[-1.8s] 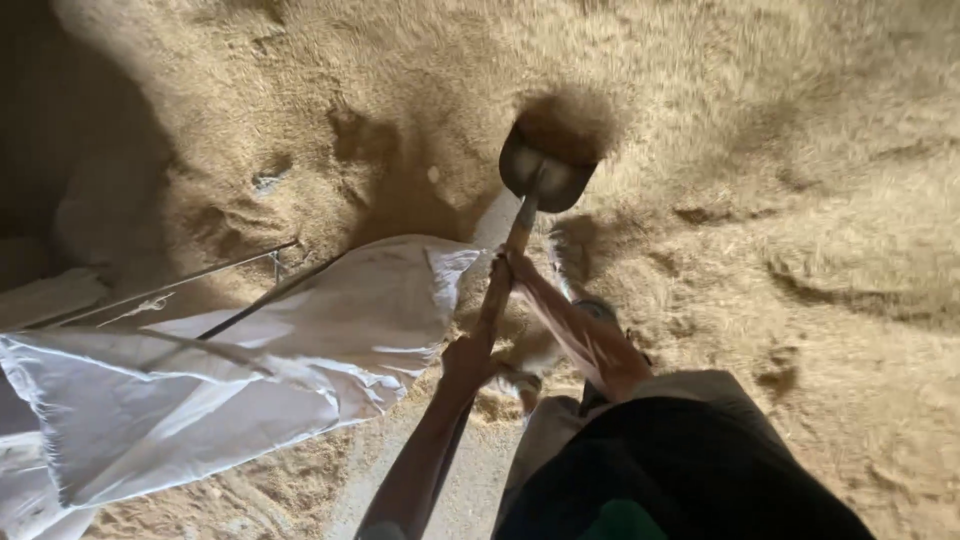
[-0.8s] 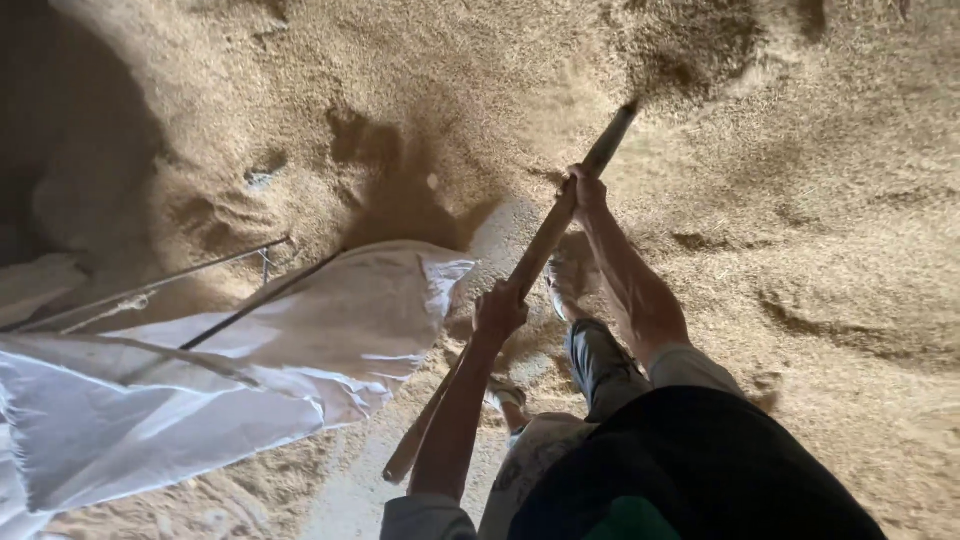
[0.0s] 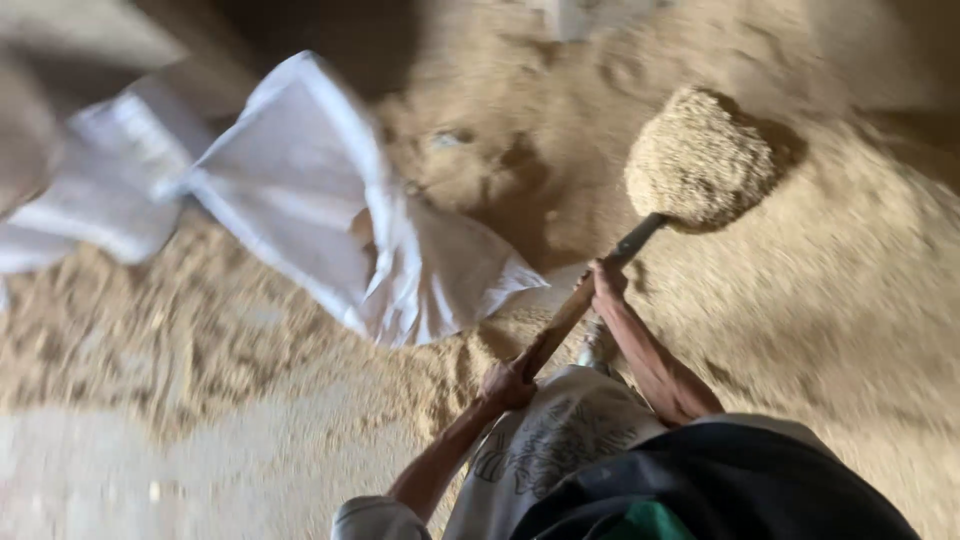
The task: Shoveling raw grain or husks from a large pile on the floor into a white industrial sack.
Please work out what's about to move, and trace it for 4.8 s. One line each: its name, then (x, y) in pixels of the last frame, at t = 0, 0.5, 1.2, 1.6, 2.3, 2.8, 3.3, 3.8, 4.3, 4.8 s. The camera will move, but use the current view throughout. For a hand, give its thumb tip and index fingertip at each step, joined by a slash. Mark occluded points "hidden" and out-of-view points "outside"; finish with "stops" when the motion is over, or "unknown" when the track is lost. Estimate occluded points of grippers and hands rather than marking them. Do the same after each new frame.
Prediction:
metal shovel with a long wooden handle: (607, 267) (439, 302) (298, 315) (287, 306) (298, 358) (386, 446) (506, 404) (623, 349) (744, 330) (814, 360)
left hand: (529, 373)/(531, 322) (432, 450)/(408, 395) (324, 411)/(277, 374) (286, 361)/(264, 318) (313, 464)/(292, 422) outside/(368, 537) (447, 514)/(454, 454) (566, 398)/(565, 378) (675, 361)/(706, 322) (747, 394)/(773, 355)
right hand: (589, 260)/(593, 263) (427, 277)/(435, 284) (294, 309)/(303, 312) (284, 266)/(286, 272) (284, 346)/(286, 354) (372, 432)/(379, 439) (486, 395)/(489, 402) (601, 342)/(597, 349) (728, 320)/(717, 321) (788, 352)/(782, 353)

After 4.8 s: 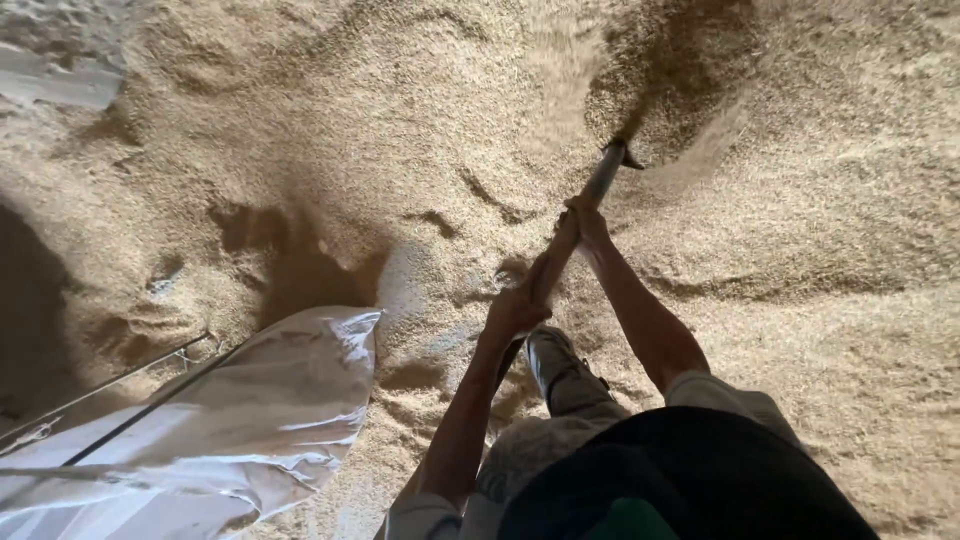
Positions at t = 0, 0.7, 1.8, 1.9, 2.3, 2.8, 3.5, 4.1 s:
metal shovel with a long wooden handle: (582, 207) (486, 306) outside outside outside outside outside (453, 454)
left hand: (549, 316)/(543, 254) (490, 466)/(457, 410) outside outside outside outside outside outside/(448, 517)
right hand: (566, 201)/(565, 204) (464, 286)/(471, 283) outside outside outside outside outside (439, 462)/(440, 460)

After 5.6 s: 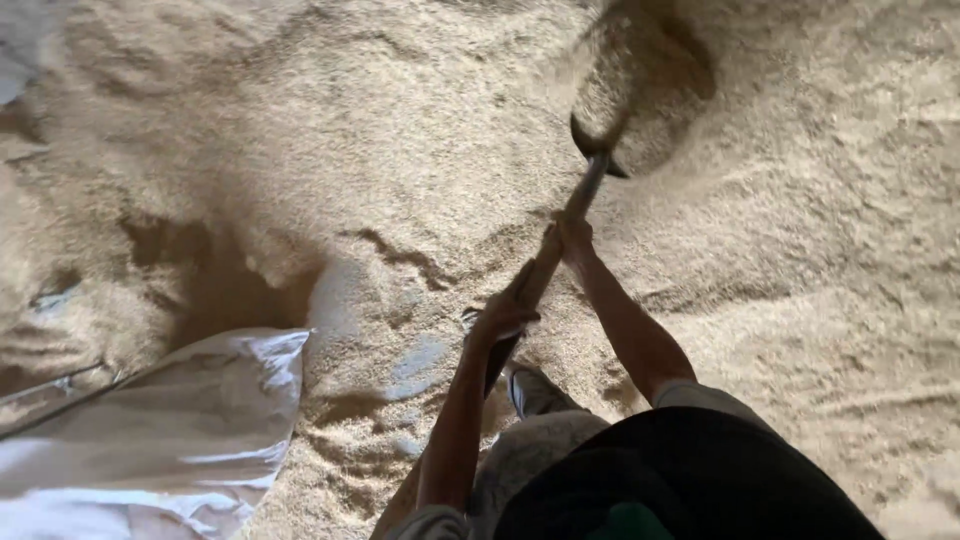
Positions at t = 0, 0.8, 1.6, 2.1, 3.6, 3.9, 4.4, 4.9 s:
metal shovel with a long wooden handle: (570, 218) (411, 524) outside outside (428, 534) (486, 461) (600, 417) (732, 376)
left hand: (540, 320)/(531, 260) outside outside outside outside (487, 523)/(461, 473) (598, 506)/(587, 445) (726, 438)/(727, 383)
right hand: (553, 213)/(555, 216) (395, 481)/(407, 464) outside outside outside (461, 483)/(462, 490) (565, 431)/(561, 443) (698, 371)/(688, 382)

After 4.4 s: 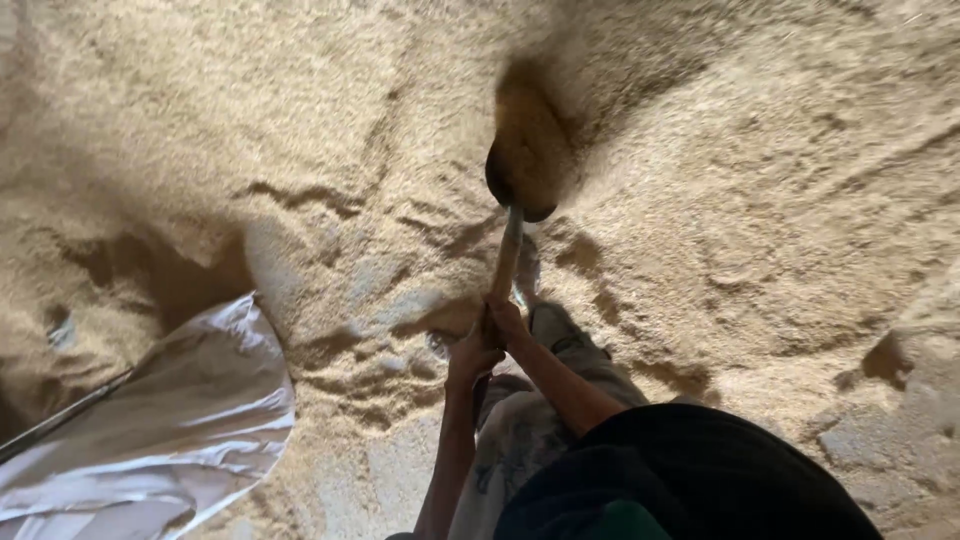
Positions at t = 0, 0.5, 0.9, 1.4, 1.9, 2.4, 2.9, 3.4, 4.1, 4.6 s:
metal shovel with a long wooden handle: (506, 267) (632, 166) (616, 143) (611, 154) (562, 220) (424, 378) (330, 524) outside outside outside
left hand: (500, 356)/(478, 300) (614, 242)/(610, 176) (570, 239)/(569, 190) (560, 252)/(551, 231) (515, 347)/(499, 327) (453, 499)/(414, 490) outside outside outside outside
right hand: (486, 293)/(485, 306) (604, 177)/(601, 195) (629, 101)/(619, 117) (627, 103)/(624, 109) (558, 182)/(562, 184) (405, 320)/(417, 306) (308, 490)/(316, 476) outside outside outside

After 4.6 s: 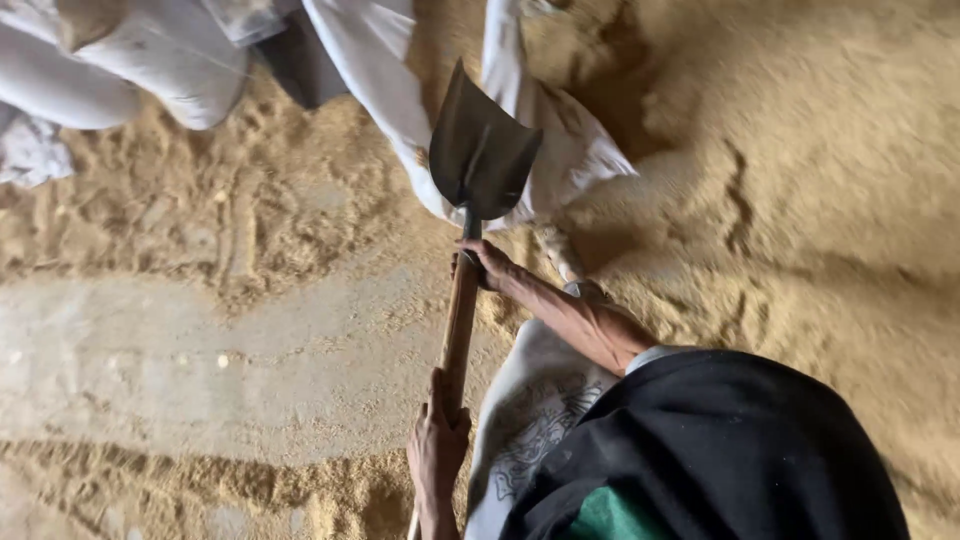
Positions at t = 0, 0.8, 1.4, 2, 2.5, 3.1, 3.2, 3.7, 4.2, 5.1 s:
metal shovel with a long wooden handle: (468, 267) (781, 389) (919, 476) (889, 517) (893, 487) (775, 481) (776, 503) outside outside outside
left hand: (465, 412)/(428, 370) (803, 443)/(785, 432) (937, 493)/(900, 464) (876, 509)/(860, 515) (852, 455)/(817, 454) (761, 477)/(733, 479) (769, 506)/(741, 506) outside outside outside
right hand: (457, 243)/(458, 251) (747, 374)/(736, 370) outside/(934, 462) outside outside/(890, 525) (746, 507)/(724, 498) (712, 522)/(694, 516) outside outside outside

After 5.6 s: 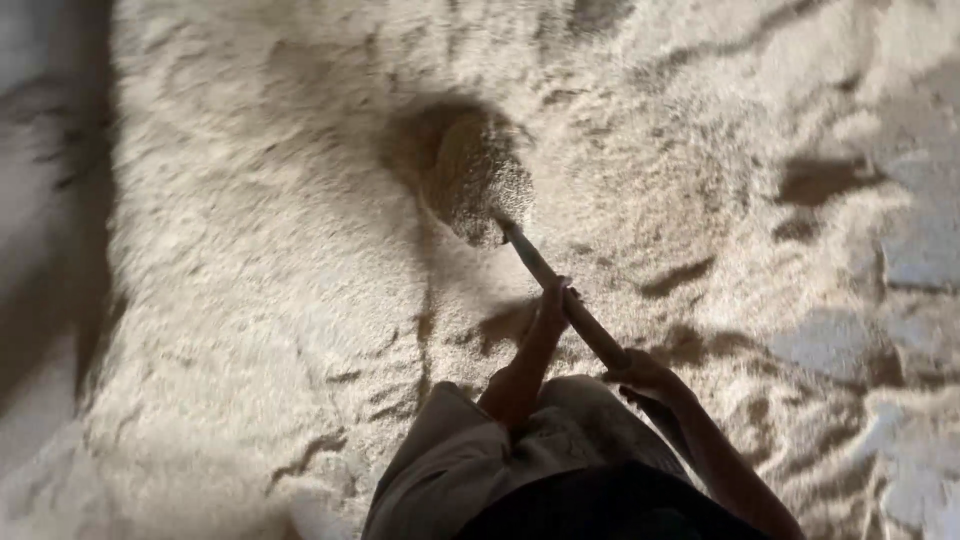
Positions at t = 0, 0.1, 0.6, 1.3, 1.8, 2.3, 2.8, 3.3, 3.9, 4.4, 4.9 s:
metal shovel with a long wooden handle: (549, 282) (538, 286) (495, 433) outside outside outside outside (560, 524) (590, 496) (440, 387) (296, 343)
left hand: (571, 278)/(569, 280) (559, 281)/(557, 281) (512, 398)/(512, 397) outside outside outside outside (575, 491)/(583, 491) (616, 489)/(616, 491) (461, 380)/(467, 383) (328, 335)/(338, 331)
right hand: (600, 379)/(610, 368) (607, 387)/(611, 371) (618, 509)/(617, 481) outside outside outside outside outside outside (450, 445)/(462, 442) (335, 406)/(349, 394)

